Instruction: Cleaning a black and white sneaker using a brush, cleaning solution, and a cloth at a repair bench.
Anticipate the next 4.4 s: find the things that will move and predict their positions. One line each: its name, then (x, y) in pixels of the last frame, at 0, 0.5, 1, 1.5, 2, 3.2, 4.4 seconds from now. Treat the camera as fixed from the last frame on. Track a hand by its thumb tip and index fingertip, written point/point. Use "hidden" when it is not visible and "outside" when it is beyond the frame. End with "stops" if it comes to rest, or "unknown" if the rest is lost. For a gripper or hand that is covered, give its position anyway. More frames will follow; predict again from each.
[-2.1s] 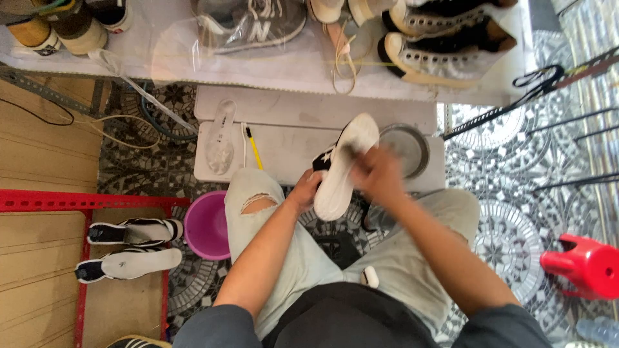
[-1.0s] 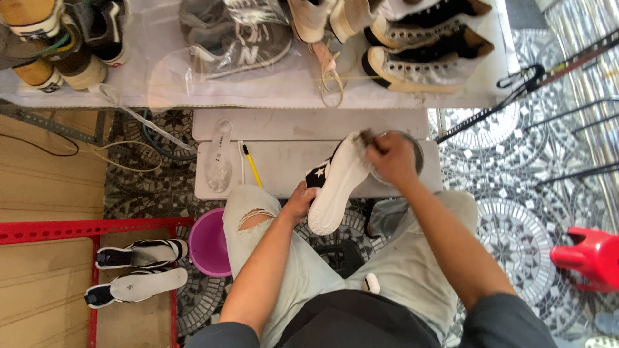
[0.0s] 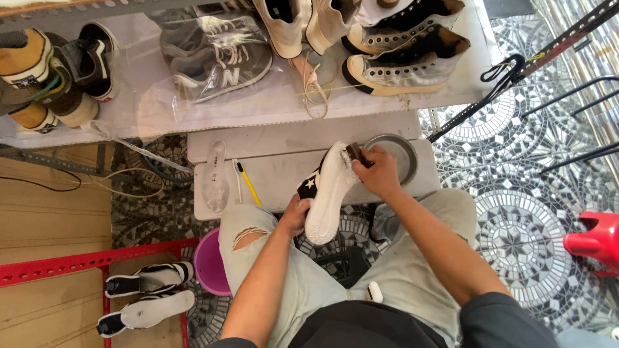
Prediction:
dark wooden scrub brush: (354, 154) (354, 149) (350, 150) (342, 164) (334, 169) (333, 157) (343, 158)
left hand: (315, 200)/(319, 201) (316, 204)/(321, 191) (316, 201)/(321, 186) (313, 202)/(317, 194) (310, 201)/(315, 192) (305, 189)/(312, 184) (321, 190)/(317, 180)
right hand: (354, 159)/(360, 160) (356, 153)/(364, 161) (349, 158)/(358, 161) (339, 178)/(349, 179) (334, 176)/(343, 183) (332, 166)/(336, 152) (339, 157)/(346, 155)

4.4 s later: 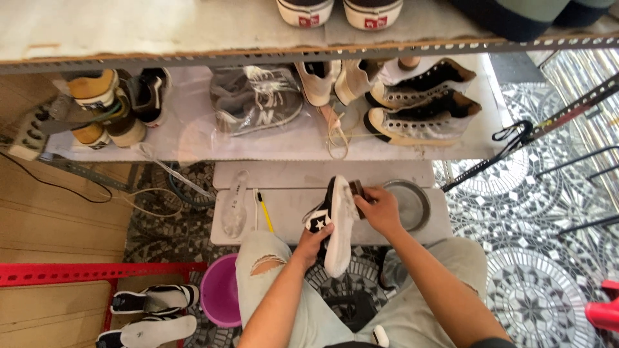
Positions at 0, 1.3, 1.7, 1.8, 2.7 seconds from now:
black and white star sneaker: (335, 225) (328, 223) (326, 223) (326, 224) (316, 211)
dark wooden scrub brush: (357, 195) (402, 210) stops
left hand: (333, 224)/(330, 215) (330, 221)/(325, 217) (328, 220)/(323, 217) (328, 220)/(323, 216) (322, 213)/(315, 213)
right hand: (354, 194)/(360, 192) (405, 207)/(410, 209) stops

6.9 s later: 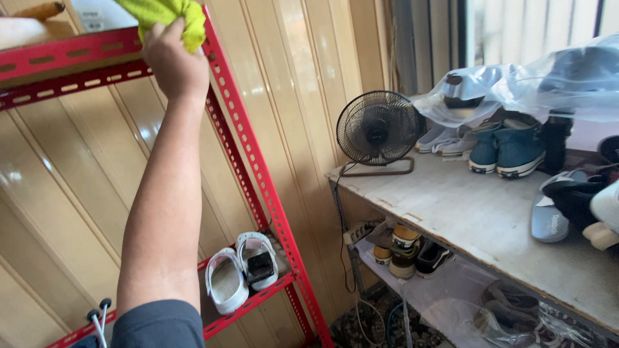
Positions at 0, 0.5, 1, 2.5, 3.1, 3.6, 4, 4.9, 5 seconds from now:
yellow cloth: (172, 15) (234, 24) outside outside outside outside outside outside outside
left hand: (189, 36)/(179, 16) (224, 21)/outside (477, 316)/(477, 321) outside outside outside outside outside outside

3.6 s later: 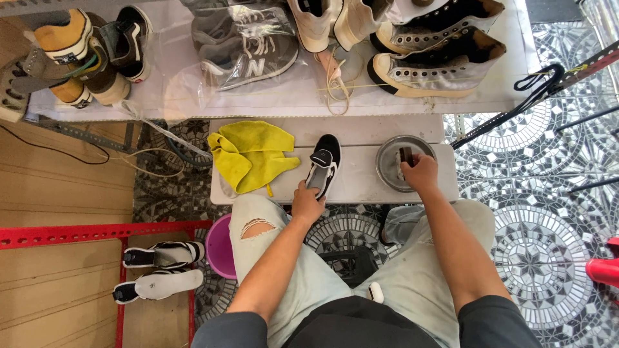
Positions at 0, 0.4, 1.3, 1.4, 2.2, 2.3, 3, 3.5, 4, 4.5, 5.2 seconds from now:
black and white star sneaker: (323, 167) (329, 165) (329, 165) (329, 165) (329, 161) (329, 161) (340, 172) (350, 174) (348, 176) (344, 176) (350, 182)
dark wooden scrub brush: (404, 160) (407, 166) (410, 170) (408, 169) (406, 160) (406, 159) (413, 156) (412, 147) (381, 139) (410, 163) (364, 154)
yellow cloth: (250, 154) (250, 154) (254, 151) (260, 147) (292, 141) stops
left hand: (324, 198)/(318, 192) (296, 166)/(274, 161) (219, 148)/(221, 151) (230, 139)/(235, 136) (345, 195)/(327, 183) (339, 193)/(328, 186) (325, 190)/(331, 195) (330, 194)/(341, 188) (339, 193)/(347, 186) (346, 193)/(346, 182) (344, 190)/(349, 181)
right hand: (402, 164)/(409, 159) (406, 166)/(414, 162) (412, 168)/(418, 170) (411, 167)/(417, 168) (404, 163)/(414, 157) (403, 163)/(412, 156) (412, 161)/(423, 154) (409, 153)/(419, 147) (384, 148)/(393, 141) (411, 161)/(421, 155) (366, 163)/(376, 155)

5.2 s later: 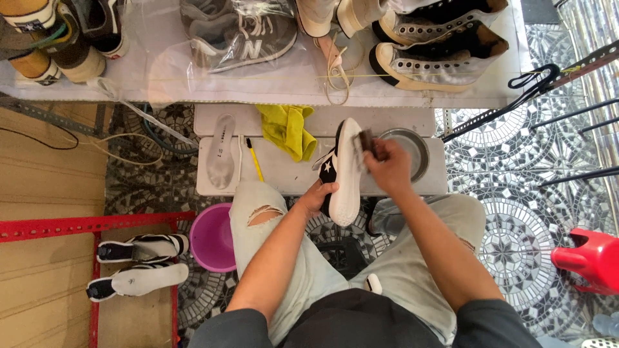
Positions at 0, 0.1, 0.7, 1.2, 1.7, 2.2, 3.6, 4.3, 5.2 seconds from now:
dark wooden scrub brush: (365, 145) (354, 158) (365, 135) (368, 132) (364, 136) (360, 141) (354, 153) (359, 144) (370, 136)
right hand: (366, 154)/(376, 146) (356, 165)/(365, 156) (361, 145)/(368, 149) (367, 141)/(373, 145) (359, 152)/(367, 150) (358, 155)/(365, 152) (353, 156)/(363, 154) (357, 154)/(364, 160) (369, 145)/(376, 139)

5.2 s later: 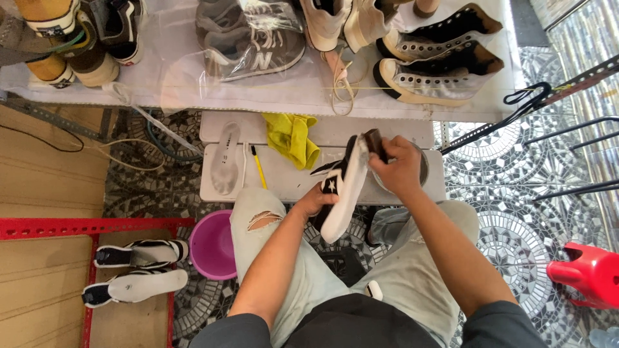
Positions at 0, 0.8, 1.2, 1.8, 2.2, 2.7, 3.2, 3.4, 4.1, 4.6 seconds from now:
black and white star sneaker: (342, 189) (340, 175) (342, 183) (342, 187) (339, 175) (337, 179) (337, 187) stops
dark wooden scrub brush: (373, 145) (352, 185) (365, 162) (354, 165) (359, 157) (355, 171) (351, 166) (348, 164) (360, 156) (367, 153)
left hand: (341, 200)/(344, 187) (333, 181)/(340, 174) (331, 184)/(342, 183) (332, 188)/(343, 184) (329, 181)/(340, 181) (330, 183)/(341, 184) stops
right hand: (372, 154)/(380, 149) (353, 188)/(360, 181) (360, 175)/(367, 174) (353, 173)/(360, 169) (352, 174)/(363, 175) (349, 182)/(360, 183) (352, 167)/(360, 170) (349, 168)/(360, 172) (352, 167)/(360, 171) (357, 166)/(367, 167)

